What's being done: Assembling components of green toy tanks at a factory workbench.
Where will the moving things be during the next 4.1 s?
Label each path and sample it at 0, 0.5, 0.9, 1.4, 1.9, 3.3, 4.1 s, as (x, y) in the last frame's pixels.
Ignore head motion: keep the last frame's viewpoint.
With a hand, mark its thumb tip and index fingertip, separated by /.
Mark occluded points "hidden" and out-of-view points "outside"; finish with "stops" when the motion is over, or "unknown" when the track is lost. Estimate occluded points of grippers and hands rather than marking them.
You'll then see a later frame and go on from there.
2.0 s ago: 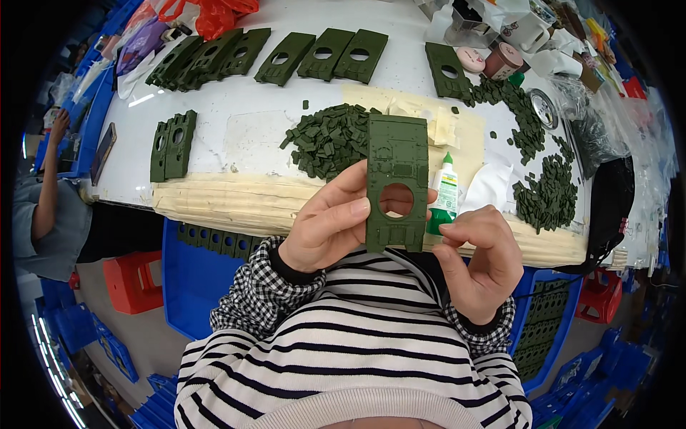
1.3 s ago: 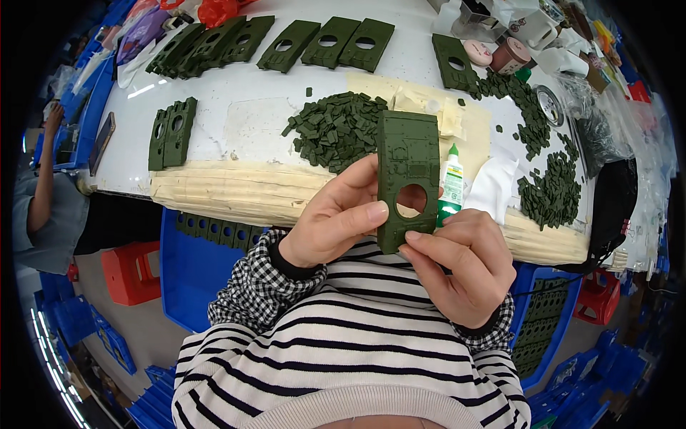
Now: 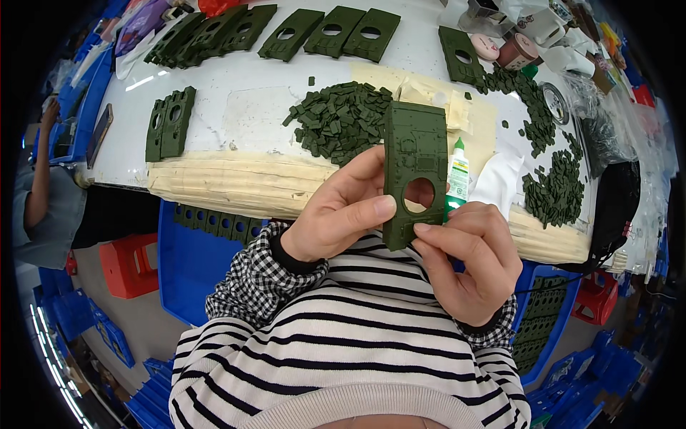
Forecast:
green toy tank hull: (416, 174) (404, 162) (401, 162) (401, 161) (404, 161) (423, 194) (327, 124)
left hand: (387, 199)/(415, 138) (387, 196)/(409, 130) (385, 196)/(406, 132) (387, 193)/(406, 132) (387, 191)/(407, 134) (391, 200)/(424, 164) (308, 179)/(257, 110)
right hand: (416, 240)/(426, 228) (426, 226)/(439, 211) (424, 227)/(437, 210) (423, 226)/(435, 209) (418, 225)/(418, 212) (462, 178)/(468, 137) (437, 175)/(463, 125)

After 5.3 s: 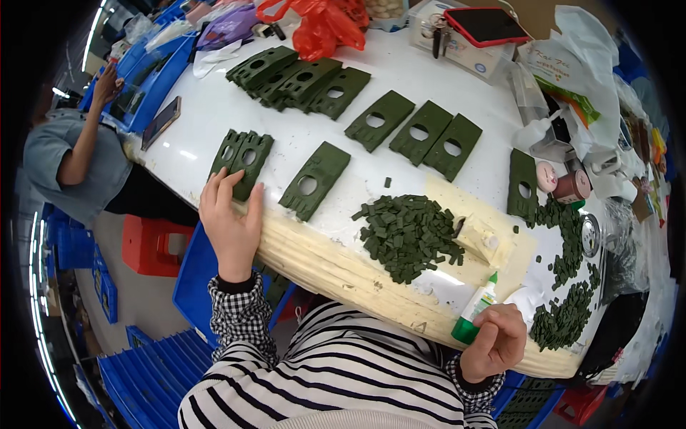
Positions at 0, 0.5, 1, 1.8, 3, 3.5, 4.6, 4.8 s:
green toy tank hull: (250, 164) (246, 154) (418, 320) (401, 347) (416, 321) stops
small green hatch piece: (538, 258) (538, 258) (538, 258) (538, 258) (462, 319) (451, 318) stops
left hand: (256, 188)/(240, 174) (251, 165)/(239, 154) (395, 343)/(390, 308) (355, 361)/(443, 327) (426, 345)/(432, 298) (428, 347)/(432, 300) stops
right hand: (484, 317)/(489, 313) (488, 331)/(498, 329) (411, 367)/(464, 289) (547, 278)/(552, 265) (460, 328)/(465, 320) (453, 328)/(456, 321) (452, 322)/(456, 321) (452, 322)/(456, 321)

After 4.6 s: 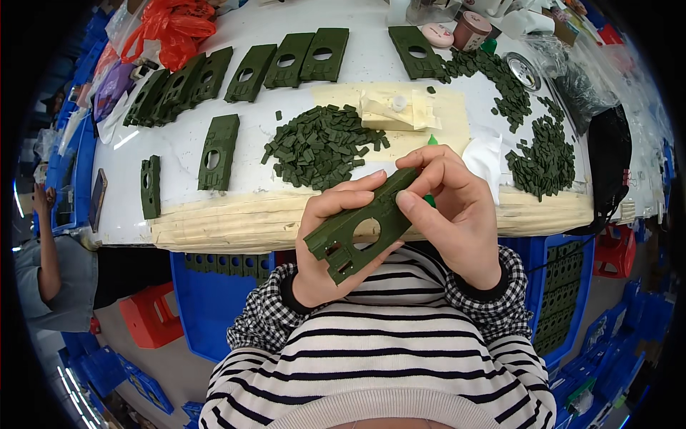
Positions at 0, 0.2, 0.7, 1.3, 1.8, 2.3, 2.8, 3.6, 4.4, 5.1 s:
green toy tank hull: (364, 225) (365, 225) (362, 223) (262, 197) (273, 197) (270, 194) (269, 190) (272, 179) (304, 171) (310, 172)
left hand: (398, 247)/(366, 195) (398, 247)/(366, 197) (398, 249)/(366, 192) (297, 225)/(237, 164) (304, 217)/(249, 162) (301, 212)/(249, 161) (302, 203)/(248, 158) (312, 184)/(254, 150) (344, 177)/(290, 142) (350, 182)/(290, 145)
right hand: (402, 203)/(407, 200) (402, 203)/(408, 201) (409, 201)/(419, 194) (416, 177)/(423, 170) (368, 166)/(372, 160) (382, 179)/(383, 177) (377, 180)/(382, 178) (383, 183)/(380, 179) (367, 182)/(362, 166) (366, 180)/(365, 166)

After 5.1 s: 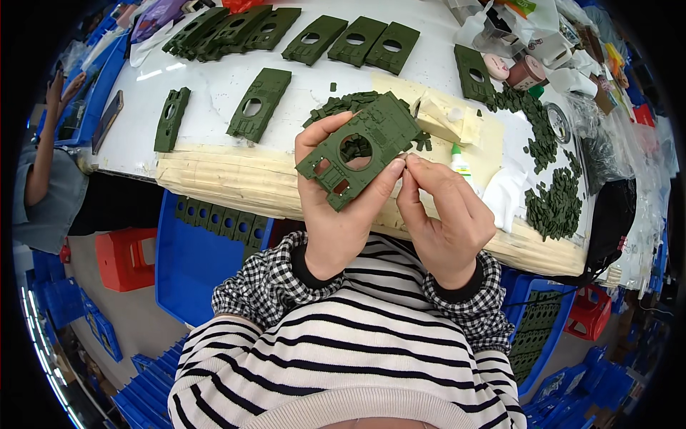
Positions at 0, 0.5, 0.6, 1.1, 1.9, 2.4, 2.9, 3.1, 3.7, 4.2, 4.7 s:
green toy tank hull: (360, 148) (362, 147) (361, 146) (342, 124) (397, 193) (426, 222) (428, 223) (427, 223) (427, 218) (426, 217) (430, 229)
small green plastic plate: (405, 157) (404, 156) (405, 158) (412, 153) (488, 190) (465, 207) (430, 207) (427, 207) (427, 204) (425, 204) hidden
left hand: (394, 170)/(350, 116) (396, 167)/(353, 114) (396, 163)/(353, 114) (383, 138)/(337, 96) (403, 221)/(400, 137) (423, 244)/(433, 176) (424, 251)/(442, 194) (425, 250)/(442, 194) (426, 248)/(440, 189) (426, 248)/(438, 191) (418, 255)/(441, 202)
right hand: (409, 173)/(416, 159) (410, 169)/(417, 158) (410, 168)/(418, 158) (415, 162)/(422, 150) (491, 196)/(488, 182) (471, 211)/(469, 206) (438, 215)/(441, 212) (437, 214)/(439, 210) (435, 210)/(440, 206) (433, 214)/(441, 210) (444, 216)/(459, 206)

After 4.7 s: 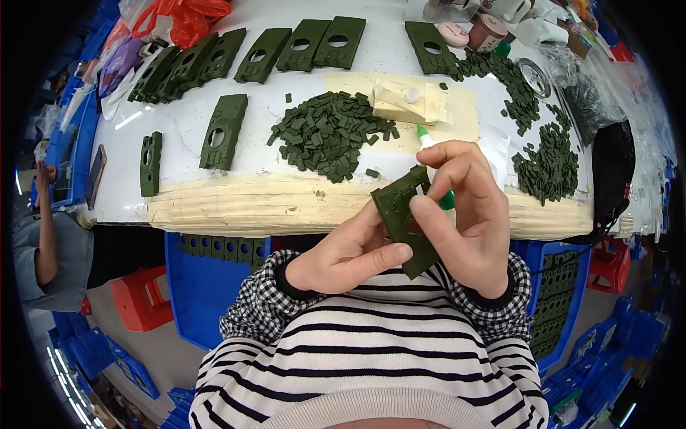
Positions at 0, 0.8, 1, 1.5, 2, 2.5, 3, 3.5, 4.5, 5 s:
green toy tank hull: (408, 221) (374, 202) (351, 203) (349, 197) (352, 175) (347, 167) (351, 170) stops
small green plastic tab: hidden hidden hidden hidden hidden (438, 204) (400, 220) (396, 216) stops
left hand: (402, 249)/(419, 190) (395, 245)/(381, 149) (369, 244)/(361, 148) (357, 230)/(363, 150) (352, 199)/(366, 137) (340, 188)/(357, 131) (352, 197)/(359, 133) (358, 200)/(361, 134) (360, 203)/(361, 139) (352, 195)/(363, 132)
right hand: (418, 205)/(432, 192) (412, 247)/(442, 171) (453, 227)/(478, 169) (519, 155)/(525, 158) (540, 150)/(540, 140) (448, 208)/(446, 195) (411, 229)/(414, 218) (404, 221)/(409, 214) (404, 217)/(416, 211) (399, 243)/(402, 215)

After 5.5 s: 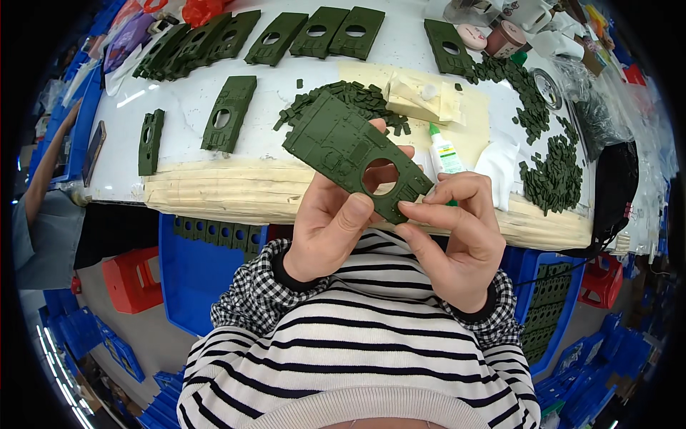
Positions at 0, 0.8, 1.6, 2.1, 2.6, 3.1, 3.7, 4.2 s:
green toy tank hull: (358, 156) (404, 190) (426, 181) (230, 114) (190, 121) stops
green toy tank hull: (151, 142) (151, 142) (151, 142) (151, 142) (151, 142) (151, 142) (330, 164) (399, 257)
left hand: (361, 193)/(369, 123) (361, 173)/(426, 173) (399, 244)/(385, 158) (251, 161)/(191, 138) (198, 142)/(173, 133) (159, 159)/(129, 154) (292, 211)/(248, 123) (329, 234)/(402, 256)
right hand: (401, 233)/(406, 209) (470, 180)/(463, 148) (489, 163)/(477, 132) (475, 158)/(464, 128) (464, 172)/(452, 163) (466, 172)/(454, 165) (382, 221)/(414, 102) (434, 294)/(418, 179)

